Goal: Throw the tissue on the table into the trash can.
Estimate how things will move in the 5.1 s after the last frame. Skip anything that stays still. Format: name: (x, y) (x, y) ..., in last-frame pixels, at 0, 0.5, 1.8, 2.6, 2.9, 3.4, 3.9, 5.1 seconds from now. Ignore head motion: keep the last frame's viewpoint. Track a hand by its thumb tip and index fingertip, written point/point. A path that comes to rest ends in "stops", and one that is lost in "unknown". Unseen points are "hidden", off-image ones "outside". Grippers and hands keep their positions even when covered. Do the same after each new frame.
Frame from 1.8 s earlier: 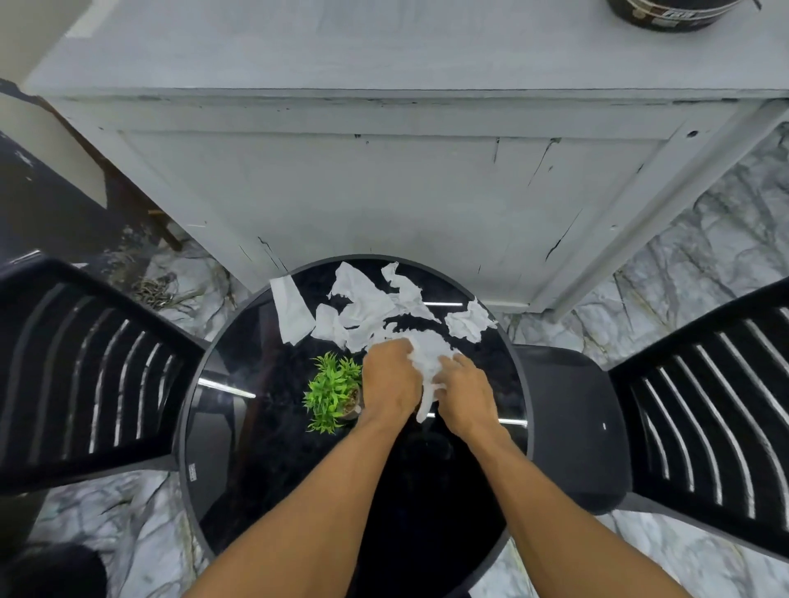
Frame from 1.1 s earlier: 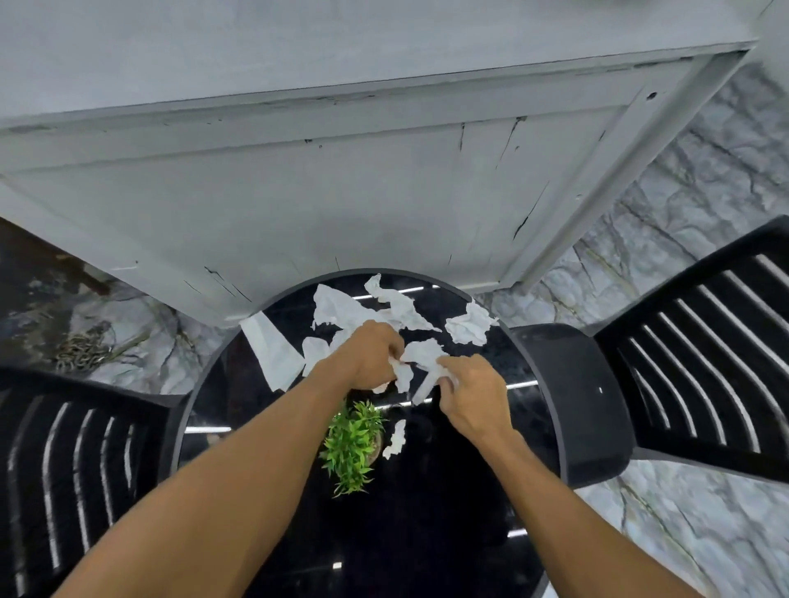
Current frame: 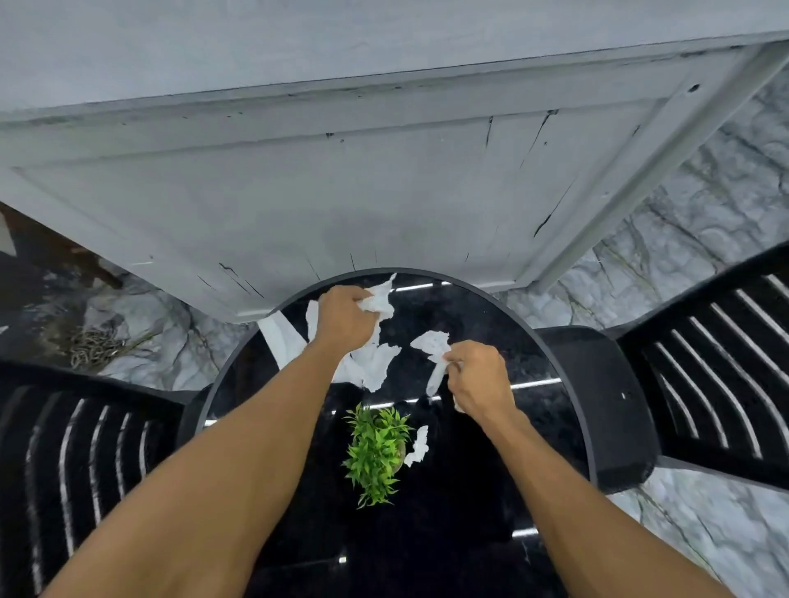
larger bunch of white tissue: (367, 323) (354, 322) (375, 357) (340, 349) (260, 354) outside outside outside
smaller bunch of white tissue: (435, 355) (411, 372) (416, 383) (401, 358) (332, 341) outside outside outside
left hand: (376, 312)/(374, 303) (361, 309)/(361, 298) (353, 379)/(370, 367) (345, 382)/(339, 382) (272, 391)/(238, 349) outside outside outside
right hand: (458, 365)/(447, 365) (436, 389)/(438, 402) (411, 460)/(417, 380) (419, 374)/(417, 373) (349, 360)/(340, 319) outside outside outside

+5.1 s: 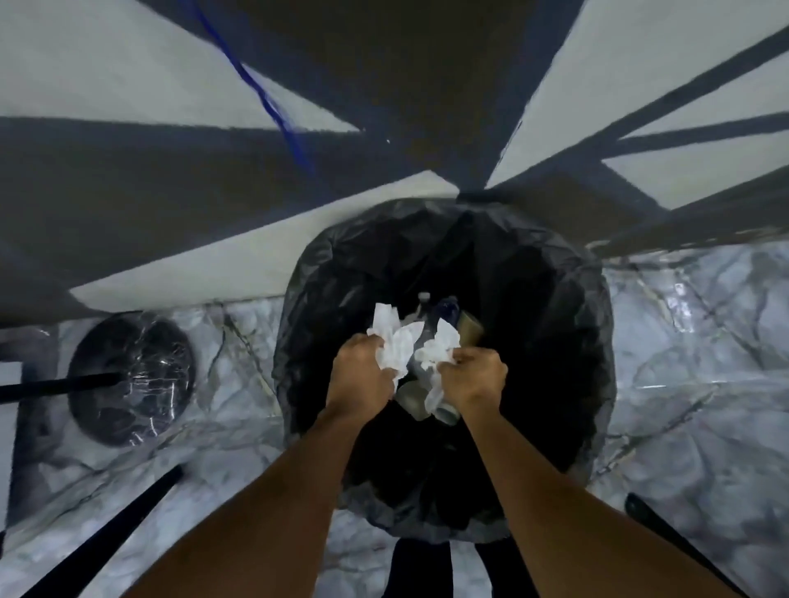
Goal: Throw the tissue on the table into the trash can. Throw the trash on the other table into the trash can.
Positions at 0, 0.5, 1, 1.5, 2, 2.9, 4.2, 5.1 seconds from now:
left hand: (394, 375)/(383, 349) (404, 358)/(392, 333) (386, 388)/(379, 359) outside unknown
right hand: (442, 366)/(445, 356) (427, 347)/(449, 342) (458, 373)/(454, 365) outside unknown

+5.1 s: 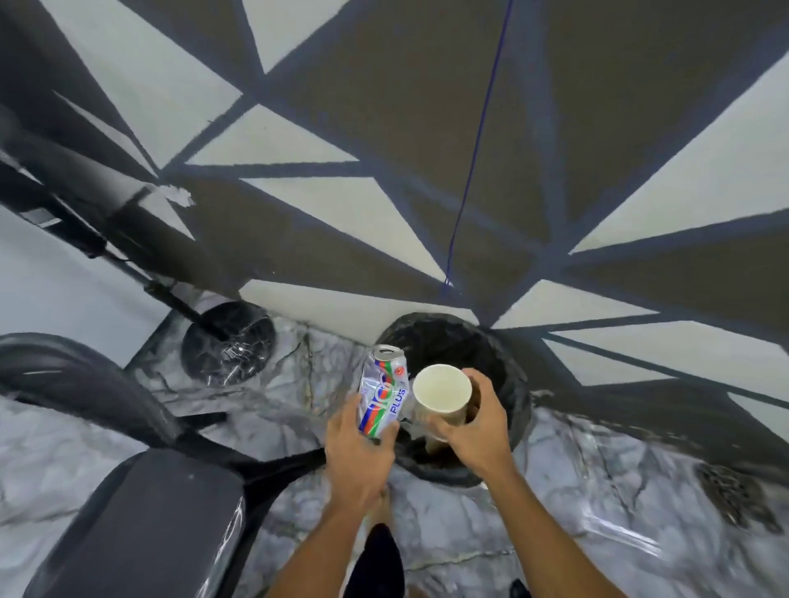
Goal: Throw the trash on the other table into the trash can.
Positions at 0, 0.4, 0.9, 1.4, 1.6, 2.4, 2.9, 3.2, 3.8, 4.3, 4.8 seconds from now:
crushed 100 Plus can: (382, 393) (406, 394) (403, 391) (412, 385) stops
brown paper cup: (441, 399) (453, 400) (427, 407) (411, 410) (411, 410) hidden hidden hidden hidden hidden hidden
left hand: (395, 425)/(359, 395) (420, 401)/(397, 383) (421, 390)/(402, 381) (419, 412)/(410, 400) (410, 409)/(402, 397) outside outside outside outside unknown
right hand: (428, 423)/(460, 375) (441, 406)/(471, 384) (416, 404)/(439, 398) (435, 413)/(440, 401) (429, 404)/(430, 393) (224, 585)/(214, 566) outside outside outside outside outside

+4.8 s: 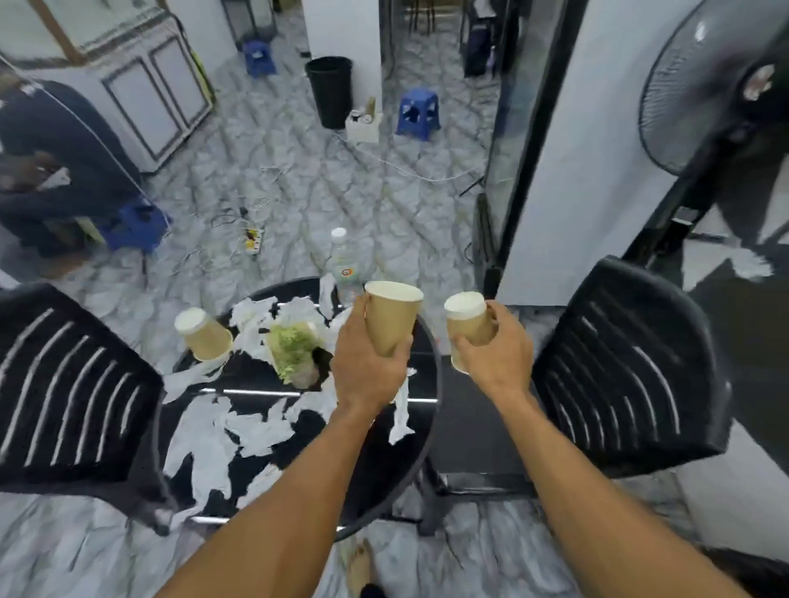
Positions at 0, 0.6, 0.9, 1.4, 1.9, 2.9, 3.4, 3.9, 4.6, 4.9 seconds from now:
brown paper cup: (391, 317) outside outside outside outside hidden hidden hidden hidden hidden
brown paper cup: (469, 330) outside outside outside outside hidden hidden hidden hidden hidden
left hand: (410, 337)/(364, 295) outside outside outside outside/(750, 589) outside (549, 444)/(538, 418) (327, 386)/(324, 369) (275, 307)/(271, 299) (292, 328)/(286, 321)
right hand: (454, 333)/(478, 306) outside outside outside outside outside (616, 460)/(608, 440) (379, 364)/(371, 342) (330, 284)/(351, 250) (315, 282)/(348, 256)

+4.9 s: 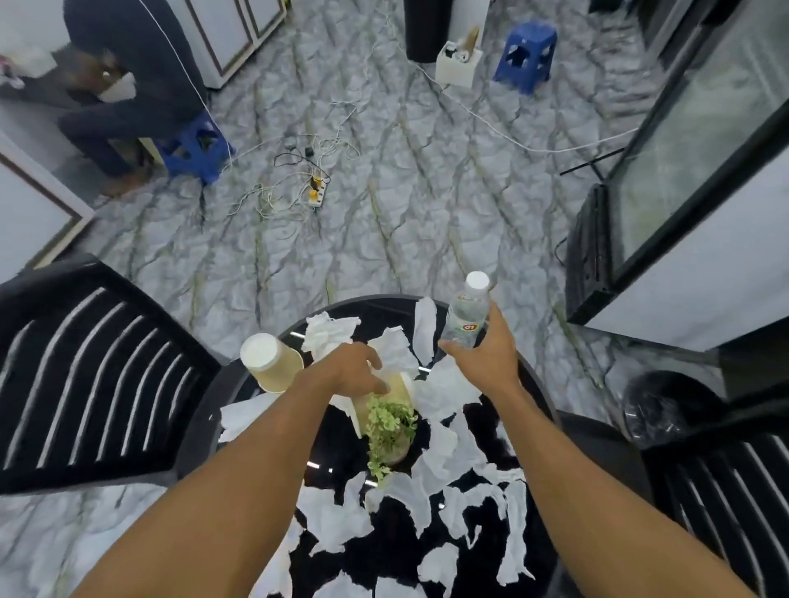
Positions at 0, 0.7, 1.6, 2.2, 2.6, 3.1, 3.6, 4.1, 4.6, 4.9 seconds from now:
brown paper cup: (380, 397) (411, 327) outside outside outside outside outside hidden hidden hidden
clear plastic water bottle: (466, 316) (503, 312) hidden outside outside outside outside stops
left hand: (390, 390)/(379, 368) (421, 324)/(404, 305) unknown
right hand: (436, 342)/(479, 303) (484, 322)/(507, 309) unknown

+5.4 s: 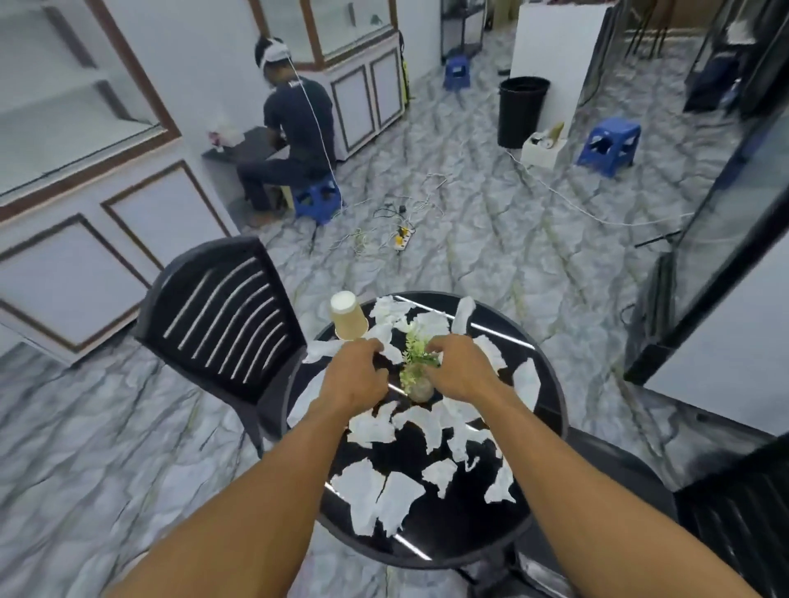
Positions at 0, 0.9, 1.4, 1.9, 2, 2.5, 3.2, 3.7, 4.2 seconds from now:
brown paper cup: (349, 316) (352, 308) (472, 296) outside outside hidden outside outside hidden
left hand: (381, 370)/(382, 352) (354, 307)/(353, 288) (466, 308)/(474, 266) outside outside unknown
right hand: (431, 369)/(426, 349) (382, 314)/(387, 301) (511, 346)/(522, 332) outside outside unknown

